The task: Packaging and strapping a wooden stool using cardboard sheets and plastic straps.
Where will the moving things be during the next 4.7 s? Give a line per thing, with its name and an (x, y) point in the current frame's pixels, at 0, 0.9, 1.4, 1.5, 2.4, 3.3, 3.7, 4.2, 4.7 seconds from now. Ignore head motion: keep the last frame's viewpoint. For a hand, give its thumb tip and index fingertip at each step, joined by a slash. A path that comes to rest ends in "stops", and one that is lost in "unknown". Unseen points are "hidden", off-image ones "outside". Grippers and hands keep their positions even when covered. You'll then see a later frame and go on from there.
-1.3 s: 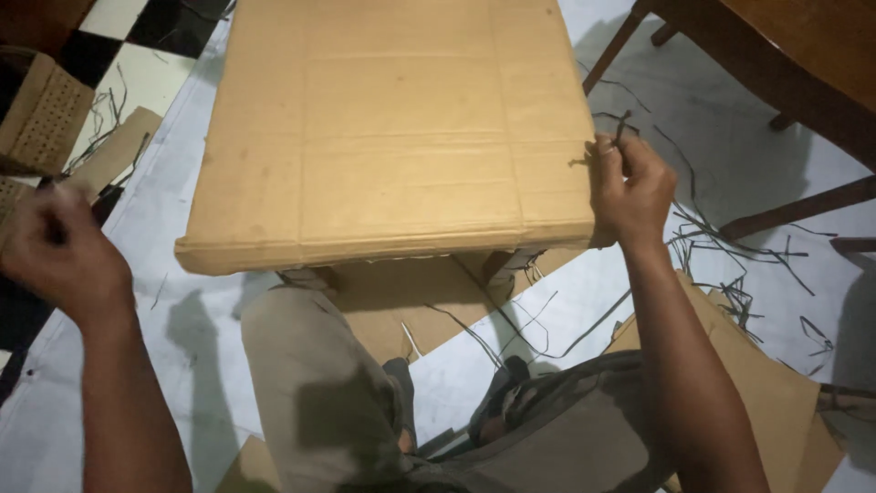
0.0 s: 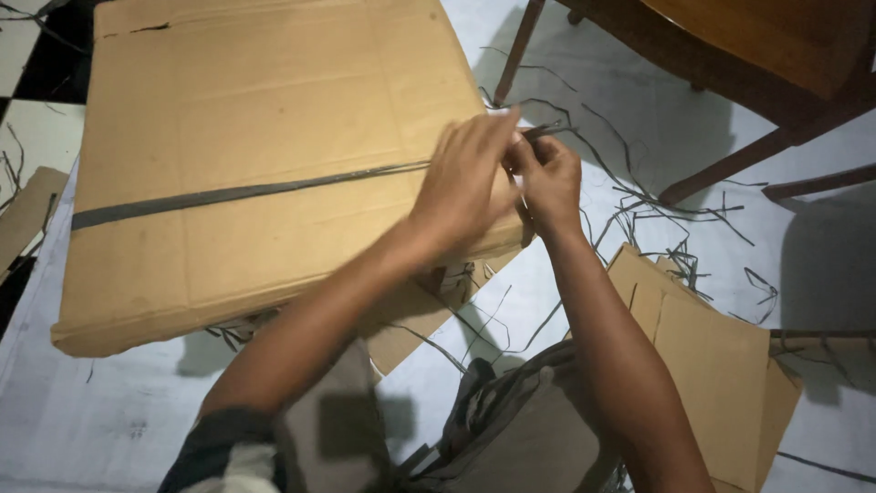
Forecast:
black plastic strap: (315, 182) (318, 182) (319, 187) (320, 187) (312, 187) (314, 196) stops
left hand: (520, 188)/(522, 123) (498, 165)/(502, 147) (500, 150)/(498, 151) (501, 153)/(501, 153) (495, 151)/(507, 136) (513, 170)/(522, 164) (512, 169)/(511, 170) (499, 161)/(493, 168) (509, 156)/(499, 163)
right hand: (509, 136)/(507, 139) (526, 129)/(521, 132) (530, 152)/(533, 148) (525, 154)/(525, 148) (518, 152)/(512, 149) (536, 128)/(534, 137) (523, 129)/(539, 135) (522, 152)/(532, 149) (511, 161)/(508, 148)

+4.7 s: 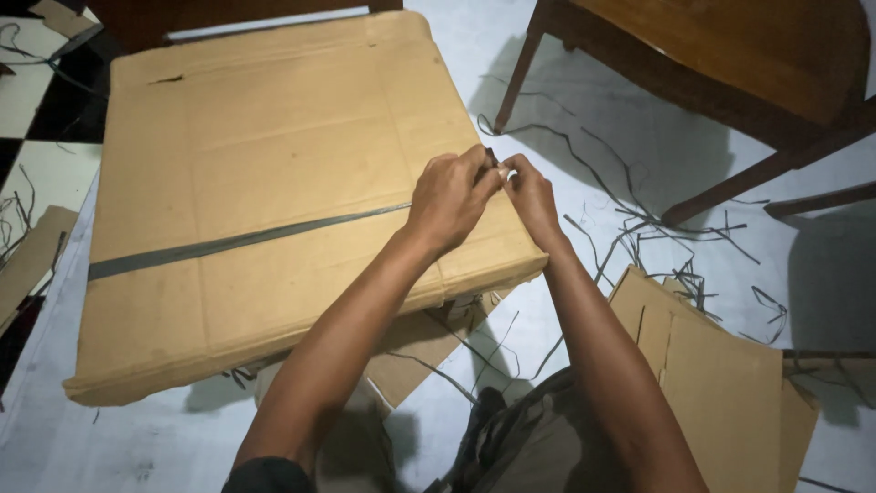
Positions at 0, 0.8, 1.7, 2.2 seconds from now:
right hand: (502, 180)/(498, 167) (536, 154)/(546, 144) (510, 194)/(510, 187) (514, 186)/(512, 181)

